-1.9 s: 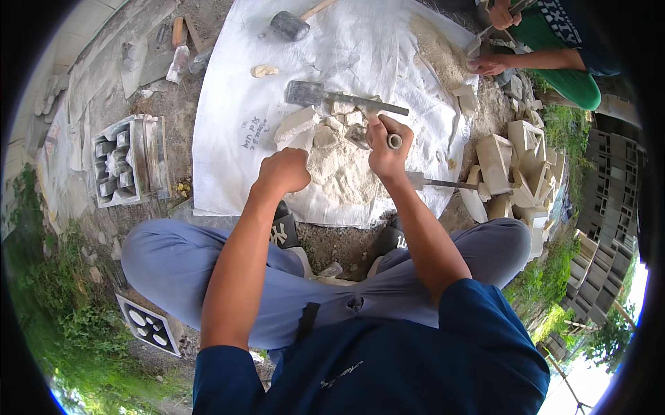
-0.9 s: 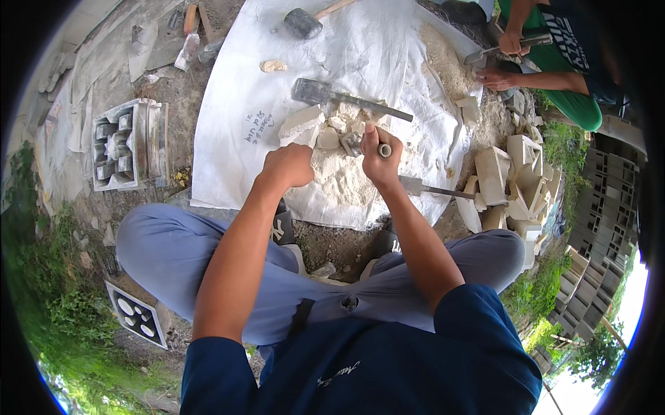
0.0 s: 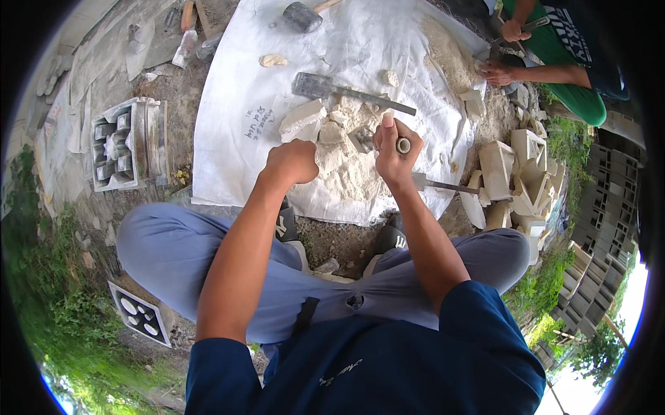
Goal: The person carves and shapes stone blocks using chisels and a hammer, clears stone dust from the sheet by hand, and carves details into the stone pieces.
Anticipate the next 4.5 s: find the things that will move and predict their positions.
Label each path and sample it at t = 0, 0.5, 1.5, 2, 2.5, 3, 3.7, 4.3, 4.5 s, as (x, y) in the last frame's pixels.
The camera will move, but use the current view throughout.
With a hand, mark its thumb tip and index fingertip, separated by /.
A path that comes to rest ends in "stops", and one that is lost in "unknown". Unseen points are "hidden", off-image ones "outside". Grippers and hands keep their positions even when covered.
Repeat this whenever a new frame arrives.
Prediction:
metal sledge hammer with pipe handle: (372, 140) (370, 128) (359, 126) (384, 136) (442, 164) (451, 163) (423, 155) (425, 155) (413, 153)
white woven sack sheet: (300, 105) (300, 105) (300, 105) (300, 105) (315, 99) (322, 97) (328, 103) (318, 100) (298, 100)
left hand: (304, 167)/(306, 160) (295, 173)/(297, 168) (298, 172)/(299, 169) (320, 170)/(312, 167) (351, 195)/(350, 208) (342, 181)/(348, 182) (333, 186)/(332, 189) (335, 169)/(339, 178) (328, 177)/(331, 182)
right hand: (386, 116)/(380, 143) (377, 96)/(375, 123) (369, 93)/(371, 121) (421, 100)/(410, 127) (482, 133)/(464, 152) (497, 140)/(475, 151) (476, 129)/(452, 133) (479, 133)/(461, 149) (475, 130)/(457, 145)

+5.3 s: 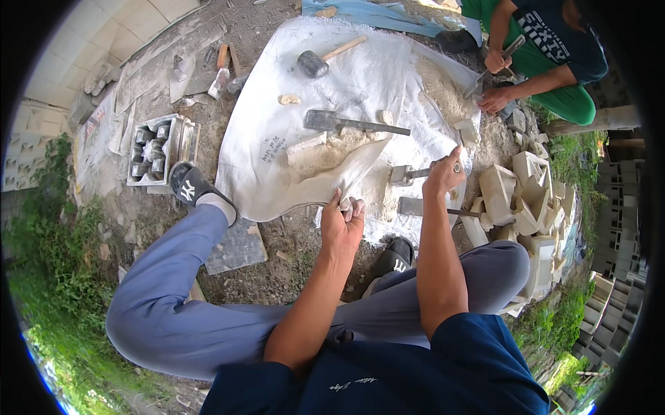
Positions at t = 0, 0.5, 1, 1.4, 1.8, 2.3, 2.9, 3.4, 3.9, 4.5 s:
metal sledge hammer with pipe handle: (412, 174) (413, 174) (404, 163) (401, 166) (398, 167) (388, 165) (392, 166) (396, 167) (392, 166) (412, 186)
left hand: (337, 193)/(339, 197) (348, 234)/(354, 237) (357, 233)/(360, 244) (297, 214)/(296, 228) (303, 218)/(298, 223) (310, 223)/(307, 227) (267, 220)/(270, 226) (269, 210)/(260, 206) (256, 206)/(222, 211) (355, 201)/(349, 178)
right hand: (462, 147)/(445, 163) (453, 142)/(437, 154) (431, 126)/(424, 151) (414, 127)/(411, 151) (406, 129)/(407, 154) (404, 127)/(407, 151) (404, 128)/(409, 153) (406, 126)/(411, 152) (413, 129)/(411, 155) (470, 181)/(463, 186)

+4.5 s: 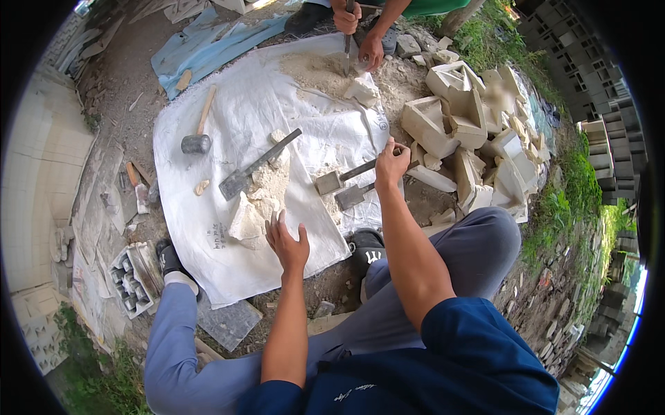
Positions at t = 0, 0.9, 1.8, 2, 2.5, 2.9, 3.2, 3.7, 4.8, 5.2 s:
broken hollow beige block: (465, 112) (478, 114) (453, 111) (461, 112) (463, 115) (374, 121) (299, 193) (238, 158) (235, 156) (233, 155)
left hand: (298, 226)/(280, 211) (326, 182)/(318, 153) (296, 206)/(288, 180) (286, 215)/(277, 191) (296, 215)/(287, 191) (287, 186)/(270, 167) (275, 197)/(266, 194) (230, 172)/(229, 171) (221, 166)/(218, 171) (253, 219)/(238, 206)
right hand: (390, 138)/(388, 146) (449, 131)/(448, 127) (463, 123)/(464, 131) (467, 119)/(470, 127) (473, 123)/(473, 132) (405, 122)/(397, 124) (323, 178)/(327, 178) (251, 137)/(254, 131) (252, 138)/(252, 128) (295, 149)/(297, 139)

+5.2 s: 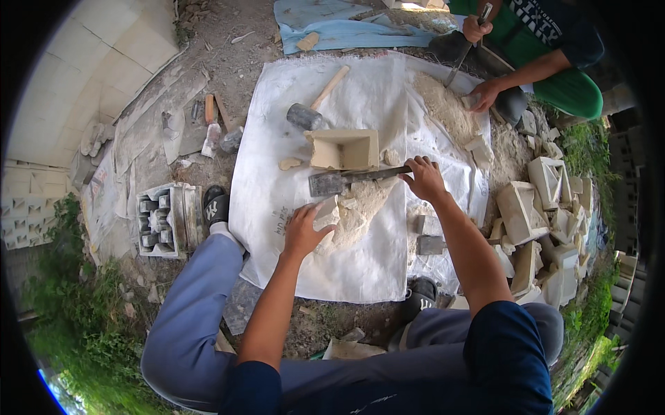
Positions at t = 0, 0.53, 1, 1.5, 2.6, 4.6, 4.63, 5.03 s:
metal sledge hammer with pipe handle: (430, 225) (430, 225) (430, 225) (430, 225) (430, 225) (421, 209) (416, 212) (367, 223)
wide flat steel chisel: (359, 177) (354, 190) (413, 188) (397, 213) (389, 223) (383, 240) stops
wedge-shaped white stone chunk: (325, 214) (312, 220) (318, 218) (317, 218) (313, 209) (295, 198) stops
left hand: (329, 223)/(320, 202) (311, 224)/(303, 210) (314, 219)/(305, 207) (314, 218)/(305, 206) (312, 207)/(302, 194) (321, 244)/(317, 244) (325, 247)/(320, 247) (318, 249)/(317, 248)
right hand: (400, 174)/(405, 165) (390, 207)/(404, 206) (408, 219)/(406, 231) (389, 247)/(392, 256) (382, 240)/(397, 218) (425, 169)/(431, 192) (413, 174)/(423, 198) (369, 191)/(376, 219)

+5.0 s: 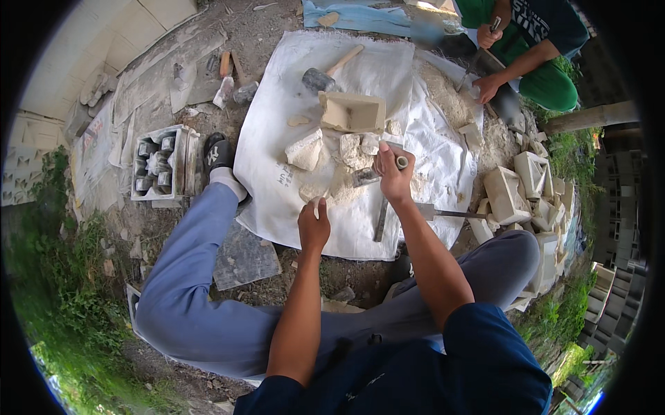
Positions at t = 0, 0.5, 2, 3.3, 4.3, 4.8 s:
metal sledge hammer with pipe handle: (375, 173) (369, 173) (369, 170) (367, 170) (362, 171) (362, 176)
left hand: (321, 199)/(319, 201) (315, 195)/(315, 196) (307, 200)/(312, 202) (306, 201)/(312, 203) (313, 205)/(316, 207) (317, 202)/(318, 204)
right hand: (383, 142)/(385, 167) (365, 151)/(373, 171) (372, 143)/(378, 165) (370, 146)/(376, 169) (375, 147)/(379, 173) (379, 138)/(382, 166)

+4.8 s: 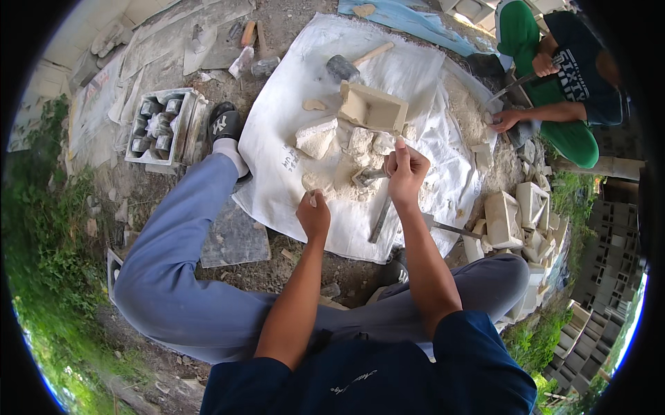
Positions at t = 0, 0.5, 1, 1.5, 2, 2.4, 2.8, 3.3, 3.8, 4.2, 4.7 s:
right hand: (401, 140)/(398, 169) (396, 148)/(397, 179) (399, 150)/(398, 172) (400, 142)/(398, 177) (390, 152)/(392, 180) (389, 150)/(390, 181) (400, 146)/(397, 179) (390, 148)/(391, 182) (383, 149)/(384, 177) (394, 151)/(389, 181) (394, 152)/(391, 181)

